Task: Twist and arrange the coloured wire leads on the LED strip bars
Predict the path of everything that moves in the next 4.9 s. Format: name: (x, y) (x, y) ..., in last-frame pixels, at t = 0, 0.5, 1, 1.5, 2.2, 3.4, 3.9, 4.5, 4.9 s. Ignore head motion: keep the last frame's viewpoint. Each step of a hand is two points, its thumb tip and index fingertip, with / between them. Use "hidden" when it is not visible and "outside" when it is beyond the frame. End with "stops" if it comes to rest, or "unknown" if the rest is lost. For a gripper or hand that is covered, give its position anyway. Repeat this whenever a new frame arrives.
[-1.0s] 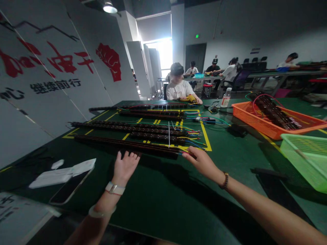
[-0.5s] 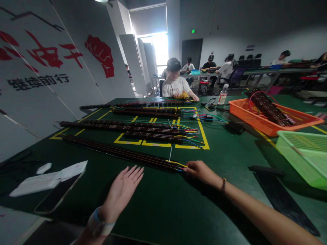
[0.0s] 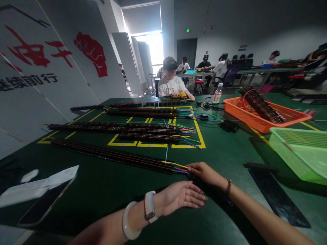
left hand: (191, 182)/(202, 193) (194, 178)/(203, 189) (187, 170)/(191, 171) (187, 170)/(190, 171) (188, 169)/(193, 173) (185, 167)/(189, 172) (183, 166)/(187, 170) (183, 164)/(189, 168) (183, 165)/(189, 172)
right hand: (188, 169)/(184, 173) (187, 174)/(188, 174) (189, 174)/(187, 174) (192, 183)/(185, 177) (201, 185)/(199, 185) (197, 161)/(198, 161) (195, 161)/(194, 160) (195, 171)/(200, 175) (194, 166)/(199, 170)

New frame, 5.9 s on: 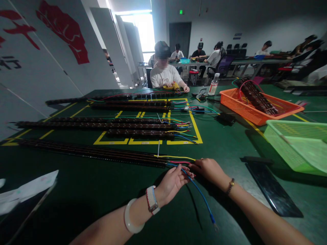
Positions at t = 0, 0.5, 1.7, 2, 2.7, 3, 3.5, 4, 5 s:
left hand: (181, 164)/(187, 169) (182, 164)/(187, 170) (188, 171)/(193, 179) (188, 171)/(192, 180) (185, 166)/(195, 181) (182, 164)/(188, 168) (183, 165)/(184, 167) (184, 165)/(188, 168) (182, 163)/(185, 170)
right hand: (191, 164)/(198, 170) (195, 181)/(203, 191) (199, 164)/(204, 169) (194, 157)/(189, 155) (184, 168)/(187, 172) (187, 168)/(186, 169) (189, 177)/(181, 171) (199, 184)/(198, 182) (199, 155)/(201, 155)

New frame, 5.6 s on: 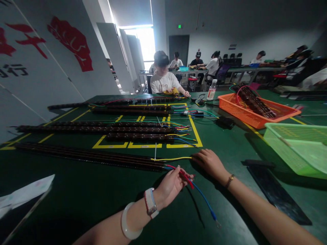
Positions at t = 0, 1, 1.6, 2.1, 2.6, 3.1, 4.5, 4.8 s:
left hand: (180, 167)/(184, 172) (181, 167)/(185, 171) (180, 168)/(183, 174) (181, 168)/(183, 174) (185, 169)/(192, 179) (192, 177)/(195, 194) (186, 170)/(196, 189) (182, 168)/(188, 171)
right hand: (194, 160)/(194, 158) (193, 169)/(198, 172) (190, 172)/(198, 176) (195, 197)/(196, 205) (199, 183)/(202, 191) (197, 184)/(206, 194) (186, 171)/(186, 174) (187, 171)/(185, 172)

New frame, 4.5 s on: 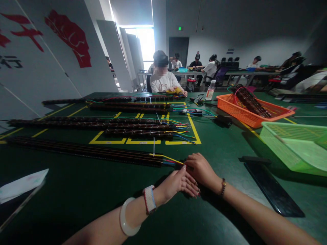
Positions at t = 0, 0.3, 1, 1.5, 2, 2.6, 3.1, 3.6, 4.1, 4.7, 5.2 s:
left hand: (186, 164)/(195, 183) (181, 163)/(187, 166) stops
right hand: (184, 166)/(185, 169) (185, 166)/(184, 167) (187, 172)/(184, 168) (188, 182)/(189, 176) (193, 170)/(197, 173) (191, 154)/(194, 155) (197, 196)/(199, 182) (192, 168)/(198, 171) (191, 162)/(197, 165) (193, 166)/(199, 173) (194, 185)/(198, 195)

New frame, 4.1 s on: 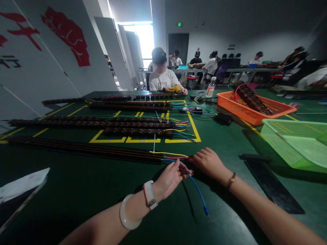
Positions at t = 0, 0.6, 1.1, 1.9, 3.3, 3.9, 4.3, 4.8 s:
left hand: (179, 160)/(184, 166) (180, 159)/(184, 166) (180, 159)/(185, 165) (188, 165)/(194, 178) (184, 161)/(193, 169) (181, 161)/(182, 164) (181, 160)/(187, 163) (182, 161)/(186, 162)
right hand: (191, 160)/(197, 163) (193, 164)/(198, 171) (193, 183)/(197, 193) (196, 172)/(204, 181) (185, 163)/(186, 165) (183, 172)/(183, 170) (188, 171)/(191, 171) (187, 178)/(187, 173)

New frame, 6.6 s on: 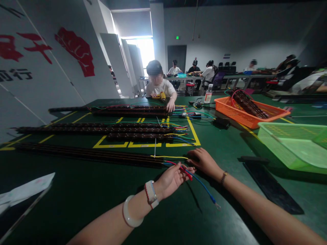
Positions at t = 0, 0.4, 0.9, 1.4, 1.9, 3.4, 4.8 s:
left hand: (181, 162)/(186, 167) (180, 162)/(185, 166) (180, 161)/(186, 166) (180, 163)/(185, 170) (180, 162)/(185, 170) (190, 170)/(192, 184) (191, 171)/(192, 185)
right hand: (188, 160)/(188, 155) (196, 190)/(193, 174) (190, 172)/(195, 172) (189, 165)/(192, 167) (188, 166)/(195, 170) (192, 179)/(202, 190) (180, 166)/(186, 171)

